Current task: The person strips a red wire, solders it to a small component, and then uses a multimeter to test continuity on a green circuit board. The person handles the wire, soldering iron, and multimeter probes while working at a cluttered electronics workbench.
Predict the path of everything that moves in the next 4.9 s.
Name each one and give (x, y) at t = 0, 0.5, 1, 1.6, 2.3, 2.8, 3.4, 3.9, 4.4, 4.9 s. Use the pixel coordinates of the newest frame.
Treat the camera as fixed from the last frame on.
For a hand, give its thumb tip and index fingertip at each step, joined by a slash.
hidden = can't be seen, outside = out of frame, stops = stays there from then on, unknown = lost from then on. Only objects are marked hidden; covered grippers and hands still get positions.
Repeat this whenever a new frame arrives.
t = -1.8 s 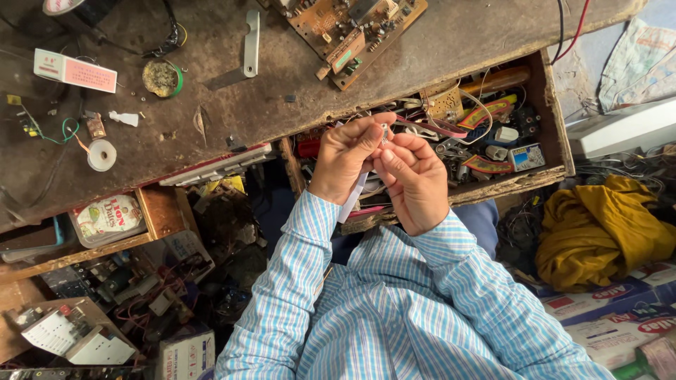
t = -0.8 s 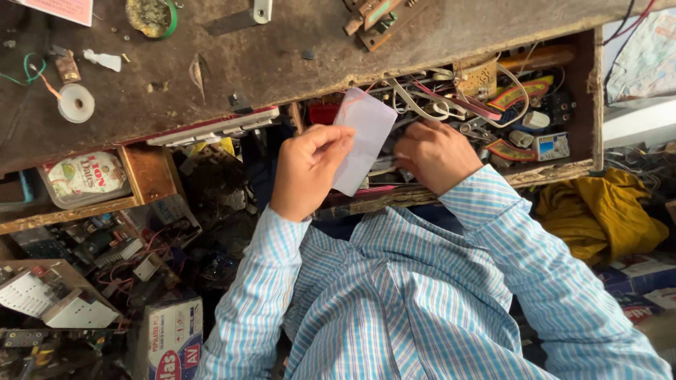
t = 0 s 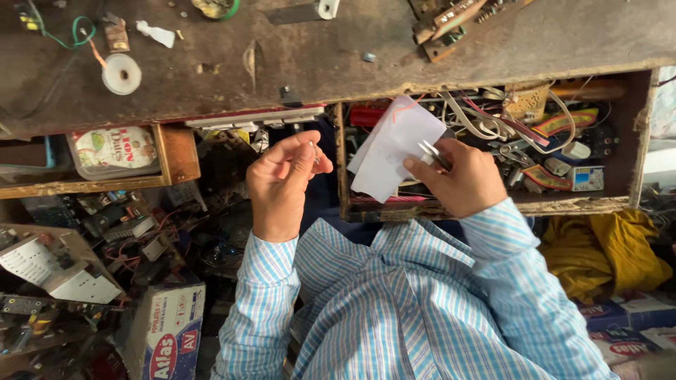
small three-legged transistor: (315, 151) (267, 168) (258, 167) (258, 168) (262, 177) (277, 164) (363, 192) stops
folded white paper: (393, 148) (606, 175) (376, 135) (368, 127) (375, 119) (378, 127) stops
metal tweezers: (435, 155) (437, 166) (439, 179) (420, 150) (414, 136) (589, 193) (511, 145) (499, 171) (488, 196) hidden
red-handled pliers: (463, 165) (463, 165) (463, 165) (463, 165) (463, 165) (463, 165) (463, 165) (456, 167) (462, 168) (462, 148)
grey cone-shaped cup: (433, 144) (433, 144) (433, 144) (433, 144) (433, 144) (433, 144) (433, 144) (421, 166) (428, 153) (428, 153)
left hand: (308, 148)/(316, 138) (260, 167)/(266, 156) (255, 170)/(259, 158) (254, 170)/(258, 159) (257, 178)/(259, 167) (277, 167)/(280, 155) (368, 194)/(362, 179) stops
right hand: (411, 167)/(432, 161) (631, 175)/(643, 159) (410, 197)/(411, 148) (389, 165)/(395, 124) (383, 156)/(396, 115) (591, 204)/(591, 185) (512, 151)/(519, 141) (459, 200)/(456, 194) (474, 204)/(470, 194) (475, 205)/(479, 174)

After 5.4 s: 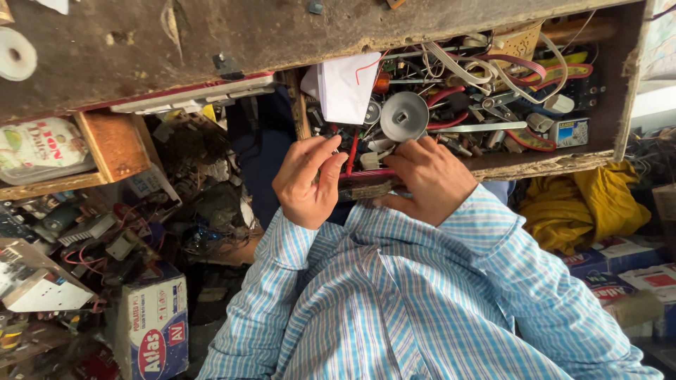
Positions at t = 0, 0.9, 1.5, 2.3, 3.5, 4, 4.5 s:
small three-legged transistor: (337, 152) (322, 138) (328, 138) (255, 118) (212, 138) (335, 80) (415, 82)
folded white paper: (345, 89) (345, 89) (345, 89) (368, 147) (349, 142) (371, 147) (371, 147)
metal tweezers: hidden hidden (424, 111) hidden (373, 123) (426, 127) (460, 122)
left hand: (343, 152)/(334, 136) (323, 144)/(321, 128) (329, 144)/(325, 128) (257, 122)/(259, 101) (212, 141)/(213, 124) (331, 85)/(337, 64) (407, 76)/(418, 60)
right hand: (384, 208)/(392, 165) (395, 195)/(395, 154) (410, 147)/(421, 104) (383, 177)/(387, 153) (364, 131)/(382, 112) (418, 146)/(429, 127) (458, 134)/(466, 108)

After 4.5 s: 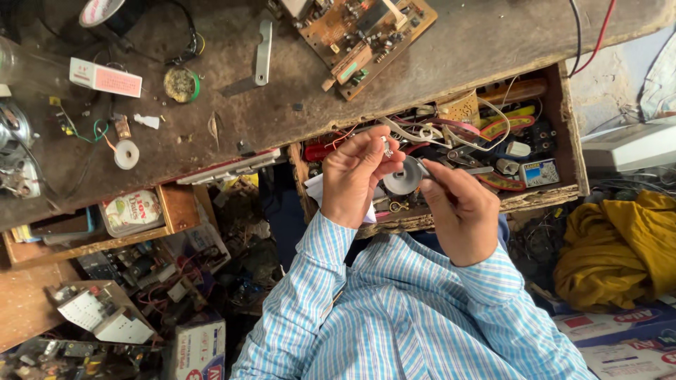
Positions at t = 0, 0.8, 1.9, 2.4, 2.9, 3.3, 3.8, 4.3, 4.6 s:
small three-legged transistor: (387, 147) (392, 163) (397, 171) (387, 163) (389, 167) (388, 168) (385, 166) (393, 170) (399, 172)
metal tweezers: (426, 173) (416, 170) (411, 173) (435, 182) (420, 198) (421, 198) (415, 191) (411, 175) (411, 176)
left hand: (377, 143)/(387, 131) (379, 156)/(392, 153) (388, 163)/(403, 167) (378, 159)/(388, 146) (380, 161)/(390, 150) (379, 162)/(387, 149) (374, 161)/(382, 153) (381, 167)/(391, 165) (388, 168)/(398, 167)
right hand: (426, 183)/(429, 162) (421, 175)/(423, 158) (427, 180)/(413, 162) (431, 185)/(434, 168) (411, 202)/(419, 187) (411, 200)/(418, 187) (410, 198)/(417, 183) (419, 183)/(421, 168) (418, 182)/(416, 168)

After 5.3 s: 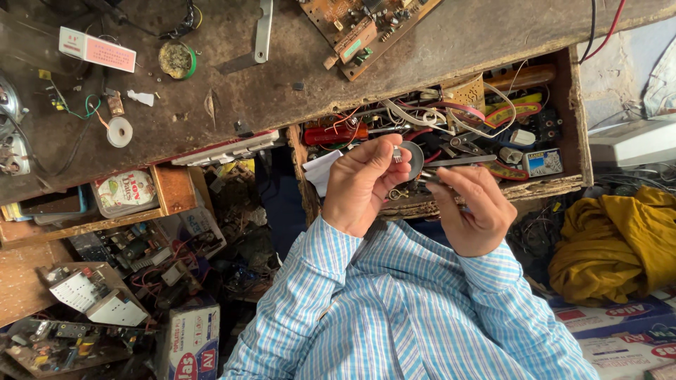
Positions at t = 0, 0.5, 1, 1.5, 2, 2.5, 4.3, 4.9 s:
small three-legged transistor: (397, 155) (402, 162) (393, 153) (239, 97) stops
metal tweezers: (435, 180) (420, 178) (421, 178) (442, 173) (556, 114) hidden hidden hidden
left hand: (382, 147)/(398, 140) (390, 155)/(402, 146) (389, 149)/(396, 130) (241, 82)/(246, 80) (209, 80)/(197, 71) (199, 114)/(204, 110) (455, 200)/(462, 201) (457, 211)/(458, 197)
right hand: (431, 181)/(443, 168) (421, 181)/(431, 172) (422, 182)/(431, 171) (455, 176)/(459, 168) (552, 140)/(560, 124) (605, 35)/(602, 27) outside outside

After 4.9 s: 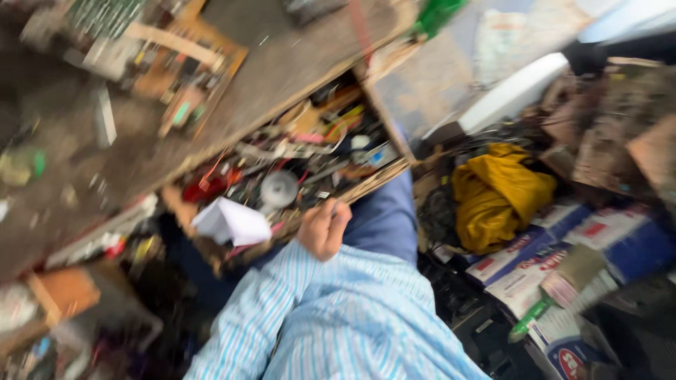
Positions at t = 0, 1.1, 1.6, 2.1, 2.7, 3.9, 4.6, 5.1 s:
folded white paper: (231, 223) (231, 223) (231, 223) (270, 259) outside hidden hidden outside
metal tweezers: hidden (342, 235) (374, 215) (410, 191) hidden (301, 183) (395, 220) (319, 184)
wooden tool drawer: (293, 169) (293, 169) (318, 162) (311, 183) stops
short red wire: hidden hidden hidden hidden hidden hidden (338, 220) (266, 201)
left hand: (343, 215)/(338, 204) (345, 250)/(335, 238) (255, 269)/(254, 257) (261, 235)/(260, 223) outside (267, 193)/(263, 170) (262, 199)/(256, 181) (256, 205)/(252, 194)
right hand: (658, 143)/(667, 117) (349, 187)/(318, 192) (361, 197)/(366, 190) (374, 170)/(380, 191) (377, 170)/(385, 168) (284, 191)/(296, 185) (354, 227)/(348, 221) (283, 199)/(280, 197)

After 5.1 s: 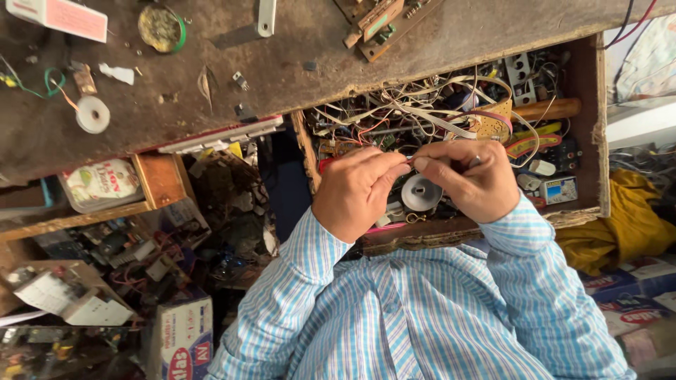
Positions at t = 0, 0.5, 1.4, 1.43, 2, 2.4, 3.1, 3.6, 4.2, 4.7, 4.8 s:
metal tweezers: (475, 163) (446, 186) hidden hidden hidden hidden hidden hidden hidden hidden hidden
folding metal blade knife: (260, 25) (260, 25) (260, 25) (260, 25) hidden hidden (360, 123) (524, 119) (530, 118) (456, 120) (476, 103)
brown circuit board: (386, 21) (386, 21) (386, 21) (386, 21) (386, 21) (386, 21) (386, 21) outside (387, 11) stops
short red wire: (411, 160) (397, 156) hidden hidden hidden hidden hidden hidden (468, 111) (449, 123) (449, 120)
left hand: (408, 164)/(405, 150) (390, 161)/(390, 150) (322, 160)/(325, 156) (310, 160)/(315, 157) (295, 167)/(310, 176) (269, 179)/(285, 204) (267, 175)/(275, 155) (389, 51)/(385, 45) (462, 118)/(468, 111) (438, 123)/(455, 106) (432, 130)/(450, 109)
right hand: (424, 163)/(418, 159) (415, 165)/(406, 156) (643, 159)/(590, 159) (662, 160)/(614, 162) (386, 212)/(382, 177) unknown

